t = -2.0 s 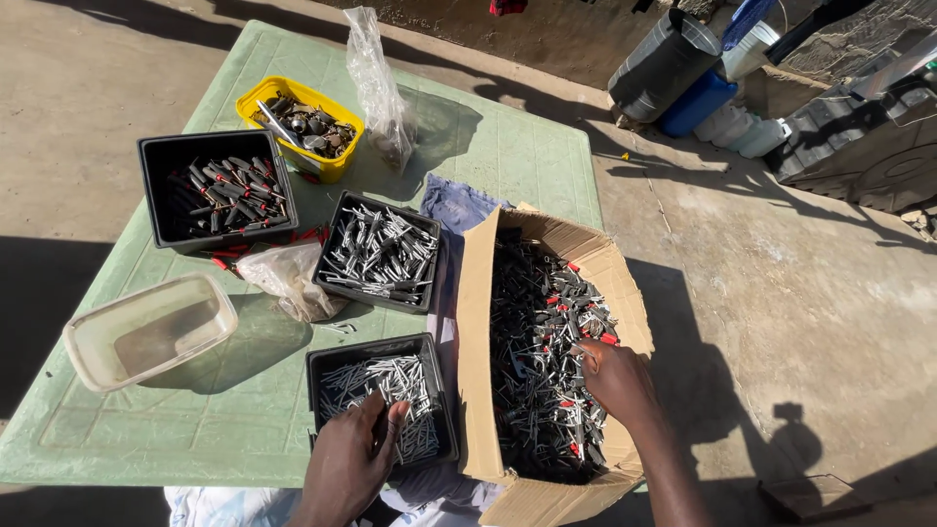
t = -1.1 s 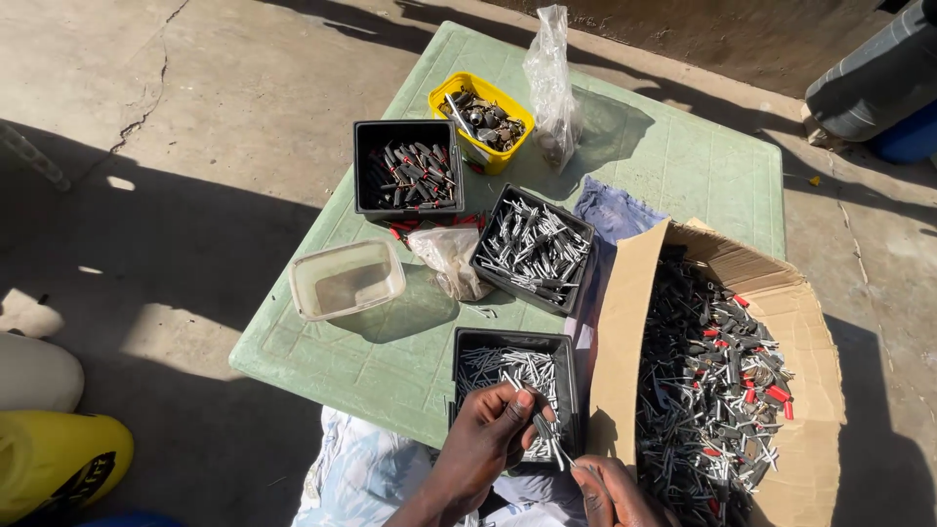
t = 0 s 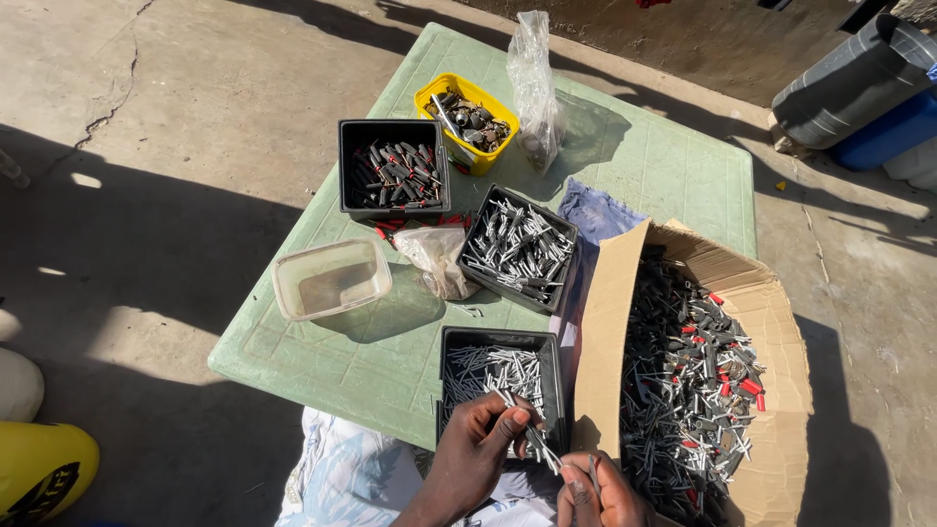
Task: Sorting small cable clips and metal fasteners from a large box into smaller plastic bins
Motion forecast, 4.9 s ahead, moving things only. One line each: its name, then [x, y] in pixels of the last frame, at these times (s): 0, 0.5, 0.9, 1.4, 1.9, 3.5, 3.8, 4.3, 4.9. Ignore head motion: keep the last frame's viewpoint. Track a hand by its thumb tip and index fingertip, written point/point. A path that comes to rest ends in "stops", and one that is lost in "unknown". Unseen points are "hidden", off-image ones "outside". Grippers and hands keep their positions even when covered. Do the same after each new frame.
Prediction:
bunch of black-sleeved metal fasteners: [531, 433] [532, 430] [537, 433] [543, 428] [544, 421] [462, 370] [469, 401] hidden hidden
slim metal hand tool: [593, 474] [564, 464] [554, 455] [562, 450] [561, 449] [746, 500] [726, 426] hidden hidden
left hand: [527, 405]/[539, 428] [531, 409]/[541, 430] [539, 416]/[542, 438] [550, 411]/[546, 436] [547, 409]/[537, 440] [508, 385]/[499, 389] [509, 422]/[496, 424] [505, 421]/[489, 422] [504, 421]/[486, 422]
right hand: [570, 461]/[557, 468] [560, 460]/[556, 463] [553, 457]/[551, 464] [563, 454]/[556, 452] [555, 449]/[560, 458] [737, 485]/[703, 474] [722, 433]/[704, 424] [769, 434]/[755, 421] [763, 429]/[748, 431]

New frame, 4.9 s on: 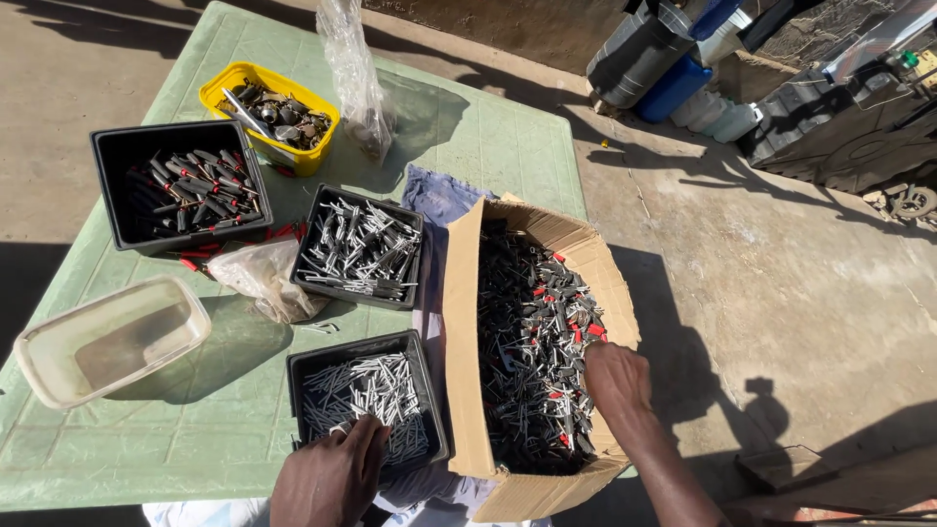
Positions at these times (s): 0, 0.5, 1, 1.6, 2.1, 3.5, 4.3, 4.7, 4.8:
bunch of black-sleeved metal fasteners: hidden [345, 431] [342, 433] hidden hidden [417, 421] [346, 420] [365, 452] [364, 453]
slim metal hand tool: hidden hidden hidden hidden hidden [446, 397] [584, 368] [456, 488] [441, 487]
left hand: [384, 437]/[366, 444] [386, 438]/[368, 450] [385, 438]/[368, 447] [384, 441]/[368, 451] [386, 441]/[368, 451] [430, 422]/[439, 439] [352, 408]/[378, 447] [344, 412]/[378, 451] [341, 416]/[381, 455]
right hand: [613, 369]/[603, 374] [606, 371]/[599, 372] [607, 370]/[596, 365] [597, 388]/[583, 384] [617, 372]/[606, 366] [454, 425]/[439, 414] [572, 375]/[582, 384] [462, 497]/[456, 503] [443, 498]/[444, 511]

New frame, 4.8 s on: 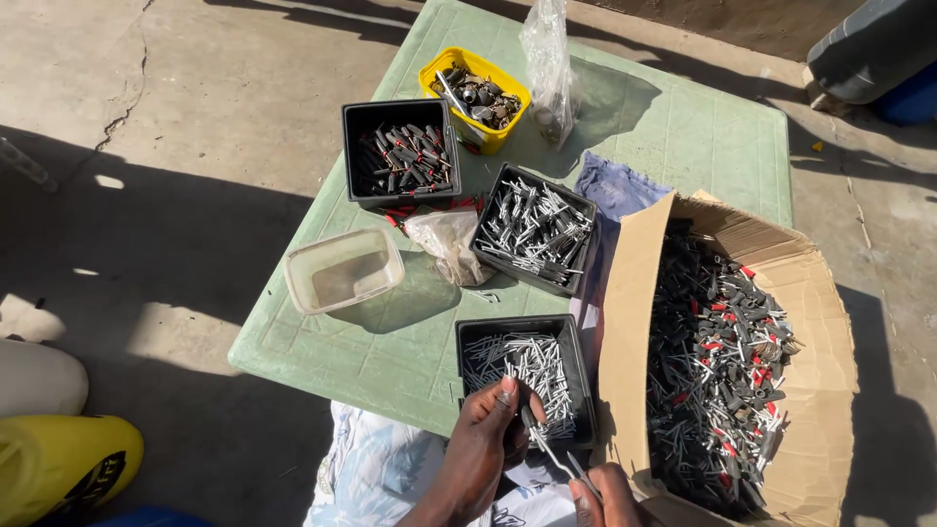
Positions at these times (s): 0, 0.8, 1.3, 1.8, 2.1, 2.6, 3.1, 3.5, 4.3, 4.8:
bunch of black-sleeved metal fasteners: [527, 416] [517, 413] [512, 407] [507, 384] [506, 376] [505, 351] [507, 351] [505, 351] [531, 357] [503, 217]
slim metal hand tool: [581, 474] [556, 472] [538, 448] [542, 430] [525, 408] [518, 372] [511, 372] [506, 366] [582, 371] [547, 403]
left hand: [511, 376]/[540, 423] [506, 375]/[528, 419] [504, 370]/[523, 410] [503, 348]/[519, 388] [501, 344]/[518, 381] [502, 321]/[517, 358] [511, 323]/[523, 360] [508, 320]/[520, 358] [531, 342]/[539, 371] [514, 218]/[486, 238]
right hand: [582, 485]/[580, 498] [560, 485]/[559, 486] [549, 454]/[553, 482] [539, 433]/[542, 452] [532, 413]/[537, 430] [530, 389]/[532, 394] [525, 377]/[529, 393] [527, 376]/[521, 382] [569, 377]/[542, 391] [540, 408]/[534, 417]

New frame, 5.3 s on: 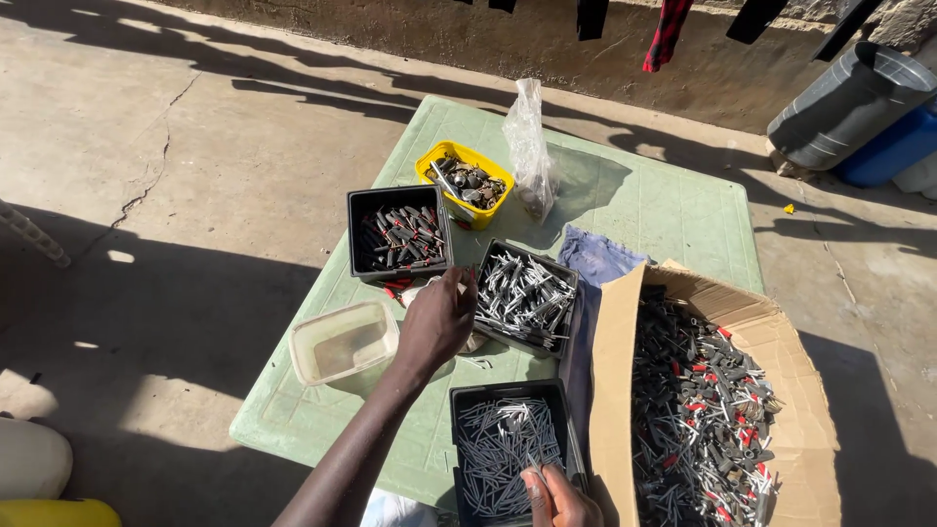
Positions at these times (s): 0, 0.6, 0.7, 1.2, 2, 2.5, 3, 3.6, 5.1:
bunch of black-sleeved metal fasteners: hidden hidden hidden [753, 443] [499, 410] [500, 423] [482, 408] [479, 407] [493, 379]
left hand: [470, 295]/[466, 301] [511, 446]/[502, 451] [511, 446]/[502, 452] [526, 440]/[522, 457] [512, 411]/[518, 448] [517, 437]/[500, 453] [495, 418]/[503, 439] [491, 415]/[500, 439] [507, 389]/[495, 417]
right hand: [530, 474]/[525, 483] [793, 501]/[794, 510] [771, 500]/[788, 516] [738, 455]/[747, 453] [724, 417]/[736, 416] [738, 461]/[740, 473] [787, 486]/[769, 480] [780, 504]/[771, 508] [784, 526]/[759, 522]

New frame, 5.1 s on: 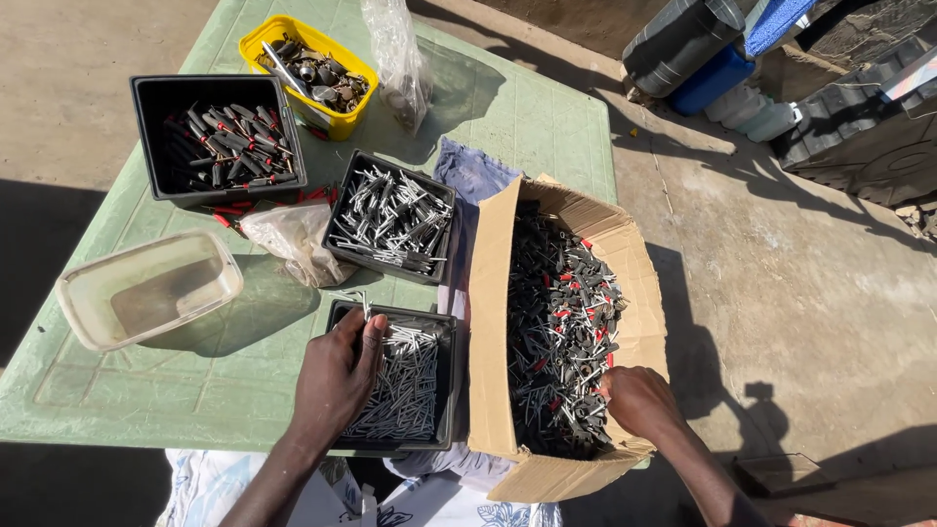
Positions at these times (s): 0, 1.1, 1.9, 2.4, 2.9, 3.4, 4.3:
right hand: [626, 401]/[609, 401] [597, 402]/[600, 408] [599, 384]/[579, 385] [616, 405]/[602, 409] [566, 406]/[562, 413] [546, 361]/[541, 370] [591, 401]/[582, 403]

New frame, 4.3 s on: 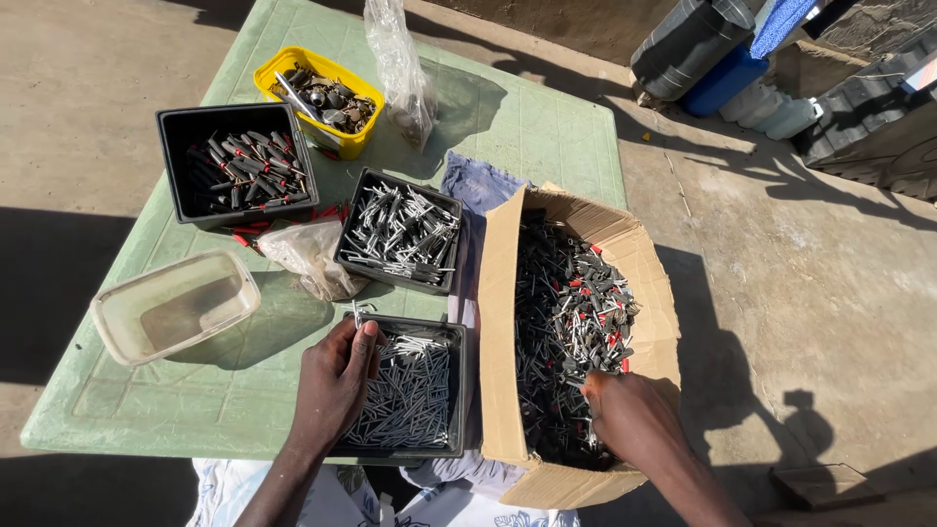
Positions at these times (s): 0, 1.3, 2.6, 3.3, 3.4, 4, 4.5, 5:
slim metal hand tool: hidden hidden hidden [662, 365] [644, 363] [620, 343] [499, 410] [429, 417]
bunch of black-sleeved metal fasteners: [357, 318] [357, 316] [354, 317] [360, 315] [360, 316] [356, 314] [363, 358] [381, 373]
left hand: [371, 321]/[381, 353] [368, 321]/[380, 352] [369, 320]/[379, 353] [373, 321]/[383, 351] [373, 321]/[382, 353] [368, 320]/[379, 354] [348, 330]/[378, 352] [370, 351]/[406, 364]
right hand: [604, 401]/[594, 403] [600, 437]/[609, 450] [627, 416]/[618, 422] [641, 375]/[642, 371] [615, 364]/[624, 371] [603, 349]/[609, 350] [496, 425]/[487, 426] [429, 430]/[462, 454]

